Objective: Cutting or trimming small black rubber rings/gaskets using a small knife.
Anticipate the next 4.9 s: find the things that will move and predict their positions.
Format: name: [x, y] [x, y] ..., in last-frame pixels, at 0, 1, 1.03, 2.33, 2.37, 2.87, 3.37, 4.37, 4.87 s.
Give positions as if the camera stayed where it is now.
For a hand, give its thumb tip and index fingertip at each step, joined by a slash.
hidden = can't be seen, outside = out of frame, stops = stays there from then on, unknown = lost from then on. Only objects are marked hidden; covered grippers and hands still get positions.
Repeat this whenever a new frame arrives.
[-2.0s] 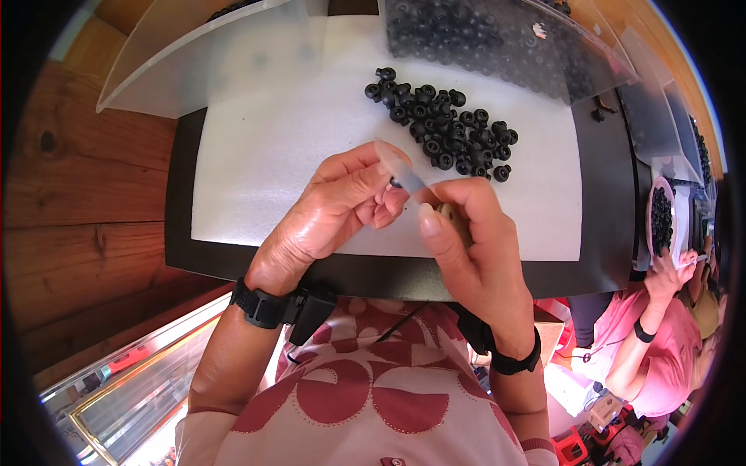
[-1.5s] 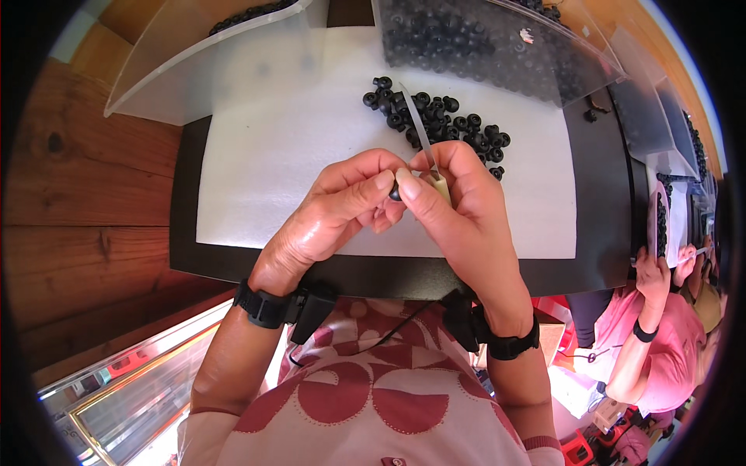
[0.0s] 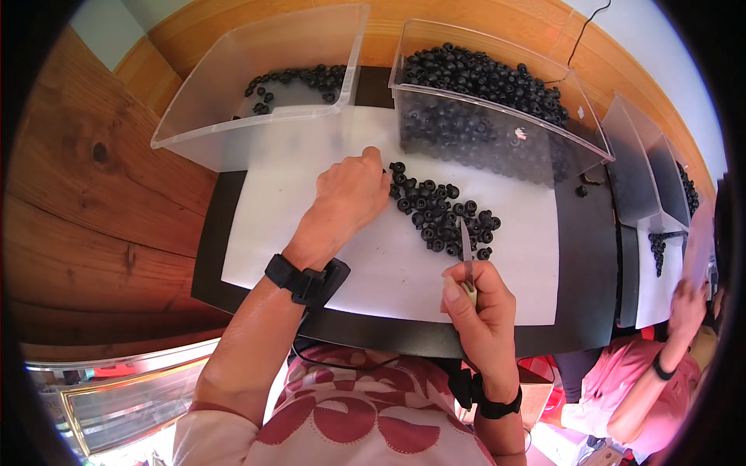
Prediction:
small knife with pale handle: [469, 275] [444, 245] [446, 248] [420, 260] [420, 260] [420, 261] [428, 249] [441, 258] [452, 274]
small black rubber gasket: hidden [414, 253] [415, 253] [407, 236] [407, 236] [406, 236] [403, 239] [404, 242] [430, 281]
left hand: [381, 177]/[368, 172] [407, 237]/[419, 254] [407, 238]/[419, 255] [391, 226]/[407, 238] [391, 226]/[407, 238] [390, 224]/[408, 240] [391, 225]/[407, 238] [389, 232]/[407, 238] [419, 268]/[433, 284]
right hand: [446, 286]/[449, 281] [421, 251]/[430, 246] [423, 250]/[430, 247] [418, 273]/[433, 264] [418, 273]/[432, 264] [418, 272]/[432, 265] [426, 261]/[435, 253] [436, 274]/[447, 259] [423, 287]/[438, 262]

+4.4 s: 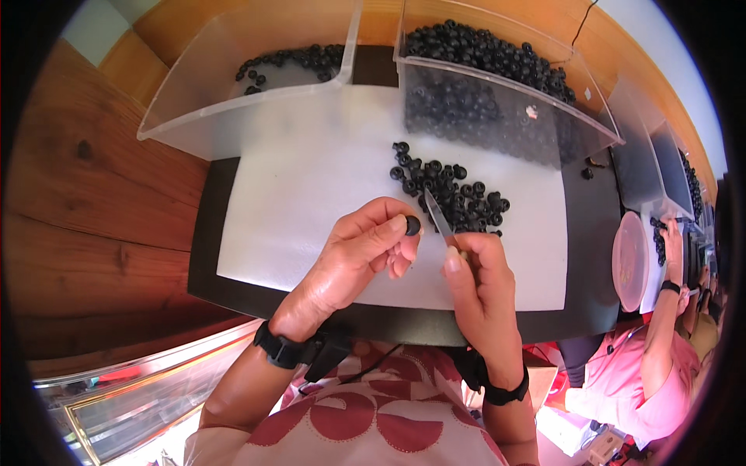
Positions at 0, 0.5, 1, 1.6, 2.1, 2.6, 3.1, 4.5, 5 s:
small knife with pale handle: [451, 241] [465, 259] [481, 240] [506, 260] [501, 264] [464, 237] [454, 248] [423, 249] [421, 246]
small black rubber gasket: [411, 225] [443, 267] [389, 187] hidden hidden hidden hidden hidden hidden
small black rubber gasket: [396, 174] [396, 174] [396, 174] [396, 174] [400, 177] [424, 230] [423, 254] [406, 220] [406, 220]
left hand: [395, 215]/[414, 220] [431, 253]/[445, 270] [371, 170]/[389, 186] [379, 171]/[389, 166] [391, 183]/[390, 169] [416, 217]/[427, 227] [418, 237]/[410, 269] [384, 213]/[401, 233] [386, 213]/[405, 230]
right hand: [447, 258]/[457, 242] [435, 273]/[450, 247] [457, 258]/[460, 241] [480, 272]/[481, 255] [476, 275]/[479, 259] [437, 251]/[452, 230] [426, 261]/[440, 245] [419, 263]/[431, 251] [422, 258]/[432, 250]

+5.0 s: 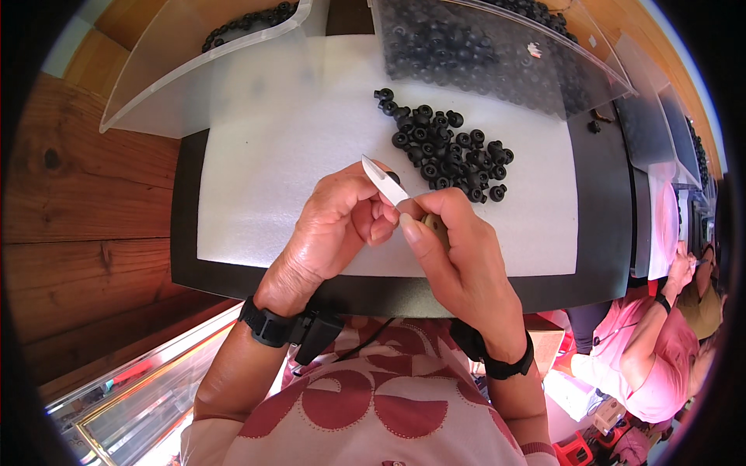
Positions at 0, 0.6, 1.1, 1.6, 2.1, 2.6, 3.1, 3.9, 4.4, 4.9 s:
small knife with pale handle: [411, 209] [432, 200] [487, 201] [483, 216] [472, 233] [485, 215] [442, 193] [438, 179] stops
small black rubber gasket: [392, 178] [395, 201] [252, 36] hidden hidden hidden hidden hidden hidden hidden
small black rubber gasket: [385, 94] [385, 94] [385, 94] [385, 94] [383, 102] [371, 130] [382, 166] [403, 195] [395, 196] [399, 204]
left hand: [367, 172]/[392, 190] [385, 183]/[401, 208] [215, 40]/[273, 62] [364, 122]/[377, 98] [369, 118]/[375, 95] [369, 139]/[361, 126] [377, 158]/[391, 162] [392, 178]/[411, 185] [382, 172]/[411, 191] [385, 182]/[404, 199]
right hand: [413, 222]/[425, 213] [400, 208]/[420, 198] [460, 210]/[454, 208] [457, 231]/[458, 222] [453, 243]/[457, 228] [463, 224]/[464, 213] [447, 204]/[443, 203] [411, 189]/[416, 192] stops

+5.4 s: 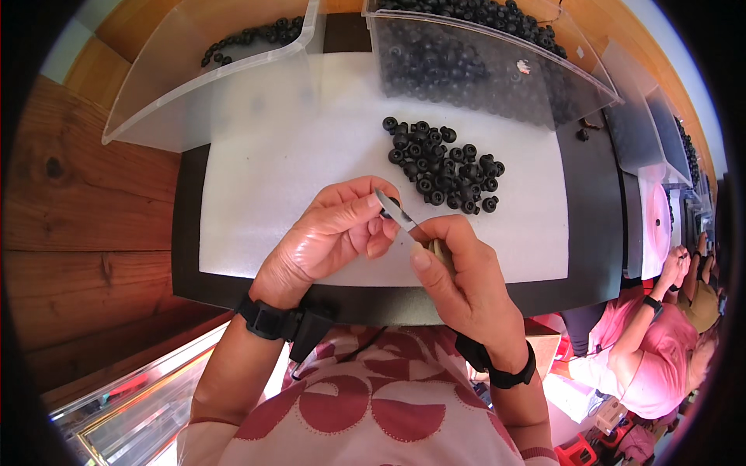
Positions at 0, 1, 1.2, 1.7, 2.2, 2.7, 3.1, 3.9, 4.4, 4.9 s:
small knife with pale handle: [421, 236] [415, 201] [419, 191] [422, 188] [422, 191] [421, 198] [407, 235] [412, 235] [414, 234] [417, 229]
left hand: [372, 190]/[392, 206] [371, 186]/[393, 199] [372, 183]/[396, 197] [367, 185]/[390, 202] [369, 190]/[392, 199] [368, 195]/[395, 200] [364, 177]/[378, 204] [363, 181]/[376, 203] [363, 184]/[376, 202] [365, 186]/[383, 200]
right hand: [417, 253]/[424, 241] [386, 206]/[401, 198] [392, 200]/[397, 201] [395, 193]/[399, 201] [396, 197]/[399, 205] [396, 210]/[399, 211] [407, 254]/[419, 234] [407, 252]/[422, 235] [408, 251]/[424, 235] [411, 245]/[427, 228]

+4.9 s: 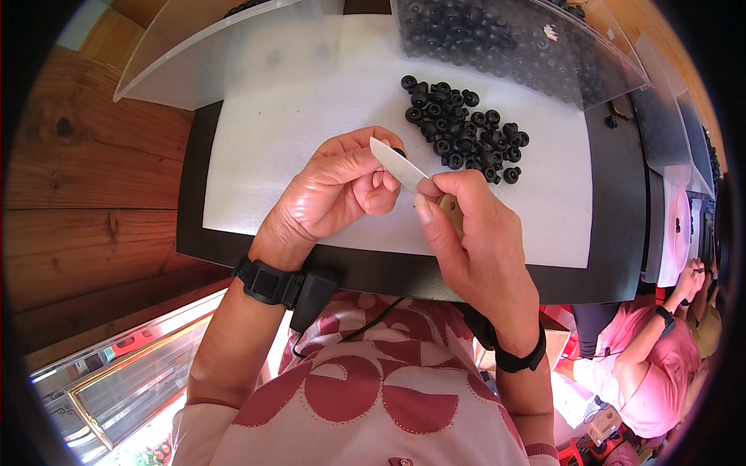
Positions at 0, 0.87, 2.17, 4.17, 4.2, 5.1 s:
small knife with pale handle: [430, 190] [426, 192] [432, 162] [482, 169] [483, 171] [458, 175]
small black rubber gasket: [397, 155] [397, 155] [395, 174] hidden hidden hidden
small black rubber gasket: [413, 114] [413, 114] hidden [417, 162] [418, 166] [431, 168]
left hand: [375, 138]/[395, 157] [374, 133]/[392, 157] [381, 151]/[403, 166] [407, 146]/[430, 143] [407, 147]/[431, 144] [413, 144]/[434, 167]
right hand: [423, 207]/[441, 190] [420, 211]/[436, 196] [404, 167]/[418, 174] [453, 177]/[457, 173] [452, 175]/[456, 172] [426, 179]/[442, 168]

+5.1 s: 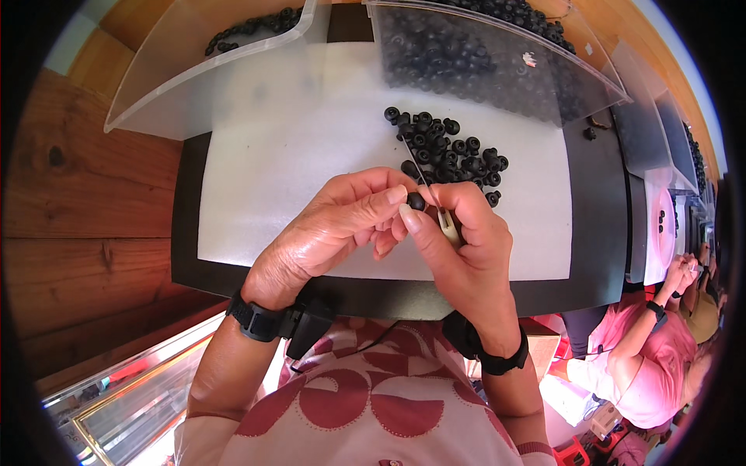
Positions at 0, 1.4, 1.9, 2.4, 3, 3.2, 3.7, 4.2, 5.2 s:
small knife with pale handle: [441, 210] [443, 194] [418, 234] [422, 232] [421, 231] [421, 230] [441, 197] [437, 197] [472, 191]
small black rubber gasket: [415, 202] [394, 204] [395, 198] [397, 199] [398, 200] [400, 200] [396, 199] [397, 213] [387, 175]
left hand: [397, 183]/[418, 200] [382, 178]/[409, 201] [375, 172]/[398, 203] [372, 175]/[397, 202] [370, 179]/[401, 201] [375, 182]/[401, 200] [382, 175]/[401, 198] [384, 190]/[404, 202] [358, 139]/[389, 168]
right hand: [410, 215]/[425, 204] [408, 197]/[415, 201] [415, 254]/[430, 235] [416, 252]/[431, 236] [416, 250]/[433, 238] [418, 248]/[435, 238] [435, 213]/[445, 205] [403, 201]/[419, 201] [430, 206]/[438, 199]

